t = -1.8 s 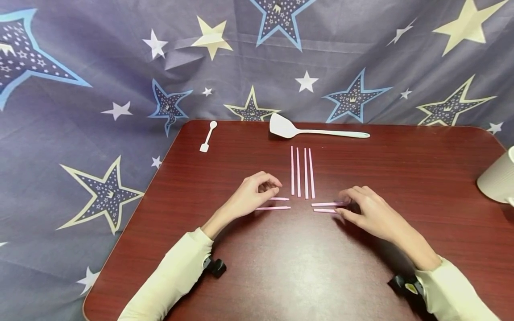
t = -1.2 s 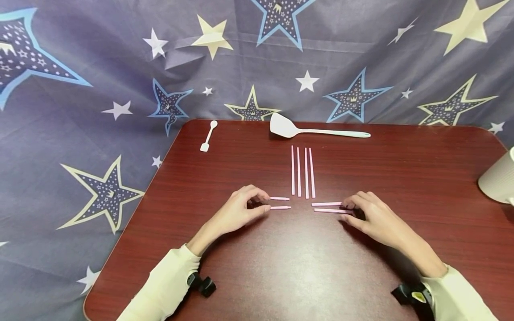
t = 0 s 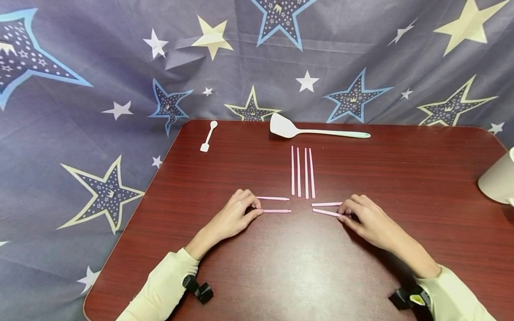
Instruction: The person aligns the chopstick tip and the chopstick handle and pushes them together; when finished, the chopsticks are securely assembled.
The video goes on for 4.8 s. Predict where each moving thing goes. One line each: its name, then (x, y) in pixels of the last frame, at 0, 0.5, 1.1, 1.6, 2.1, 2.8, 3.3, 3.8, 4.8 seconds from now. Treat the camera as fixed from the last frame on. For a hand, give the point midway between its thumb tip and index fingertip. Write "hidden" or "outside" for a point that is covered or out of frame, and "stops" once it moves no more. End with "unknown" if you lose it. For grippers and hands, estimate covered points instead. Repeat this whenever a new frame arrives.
pink chopstick tip: (274, 210) (275, 209) (274, 203) (279, 202) (281, 204) (281, 205) (281, 201) (290, 192) (301, 182)
pink chopstick handle: (330, 213) (331, 212) (332, 206) (331, 206) (323, 208) (323, 208) (320, 212) (305, 225) (300, 225)
left hand: (256, 211) (256, 208) (254, 201) (257, 198) (260, 201) (261, 202) (261, 195) (278, 175) (296, 171)
right hand: (333, 217) (335, 215) (339, 208) (337, 207) (332, 209) (330, 210) (322, 216) (300, 235) (292, 234)

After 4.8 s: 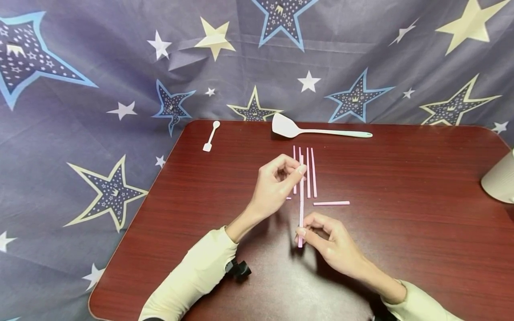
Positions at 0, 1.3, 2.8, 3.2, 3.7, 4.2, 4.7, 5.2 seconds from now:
pink chopstick tip: (302, 181) (300, 174) (322, 154) (324, 155) (322, 157) stops
pink chopstick handle: (301, 224) (299, 217) (323, 189) stops
left hand: (297, 170) (298, 153) (316, 137) (313, 139) stops
right hand: (293, 232) (292, 233) (319, 202) (323, 196) (322, 192) stops

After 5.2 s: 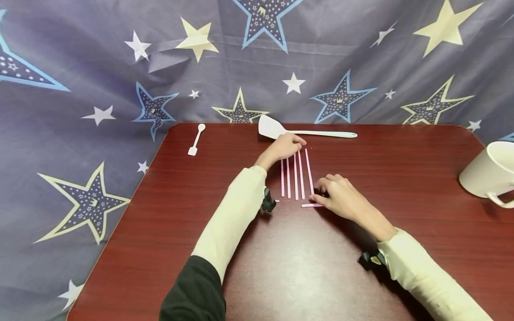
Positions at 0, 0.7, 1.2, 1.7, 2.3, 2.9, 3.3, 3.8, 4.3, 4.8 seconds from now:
pink chopstick tip: (277, 201) (277, 201) (277, 201) (258, 202) (259, 200) (258, 201) (253, 199) (248, 196) (244, 197) (236, 204)
pink chopstick handle: (316, 205) (316, 205) (317, 205) (317, 205) (317, 205) (317, 206) (316, 203) (317, 199) (316, 196) (307, 199)
left hand: (297, 144) (278, 166) (266, 185) (253, 198) (249, 201) (249, 202) (245, 200) stops
right hand: (308, 193) (318, 201) (317, 205) (317, 206) (317, 206) (317, 206) (317, 204) (319, 200) (318, 196) (313, 198)

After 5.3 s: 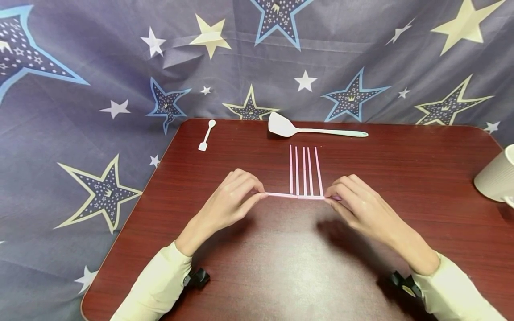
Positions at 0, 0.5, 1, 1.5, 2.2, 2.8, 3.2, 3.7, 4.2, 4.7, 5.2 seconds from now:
pink chopstick tip: (276, 194) (277, 194) (276, 194) (276, 195) (276, 196) (276, 195) (274, 194) (278, 185) (294, 174) (298, 175) (299, 177)
pink chopstick handle: (317, 198) (318, 197) (318, 197) (317, 198) (317, 199) (317, 199) (313, 204) (300, 214) (298, 218) stops
left hand: (258, 194) (259, 194) (259, 194) (259, 194) (259, 196) (259, 195) (258, 192) (269, 173) (291, 165) (293, 164) (294, 169)
right hand: (321, 199) (320, 198) (321, 199) (320, 199) (319, 199) (318, 199) (314, 206) (300, 223) (291, 225) stops

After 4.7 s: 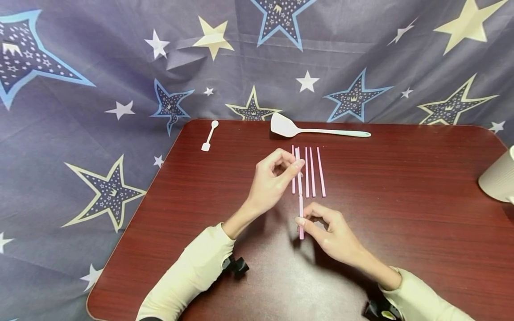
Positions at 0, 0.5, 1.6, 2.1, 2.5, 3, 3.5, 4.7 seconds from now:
pink chopstick tip: (300, 175) (300, 177) (302, 178) (300, 175) (299, 170) (299, 169) (301, 170) (328, 157)
pink chopstick handle: (301, 217) (302, 219) (301, 219) (301, 220) (300, 216) (298, 215) (300, 214) (331, 190)
left hand: (295, 164) (295, 168) (298, 170) (298, 163) (296, 151) (297, 151) (299, 151) (317, 139)
right hand: (293, 222) (293, 222) (293, 221) (293, 223) (291, 233) (292, 231) (296, 229) (328, 202)

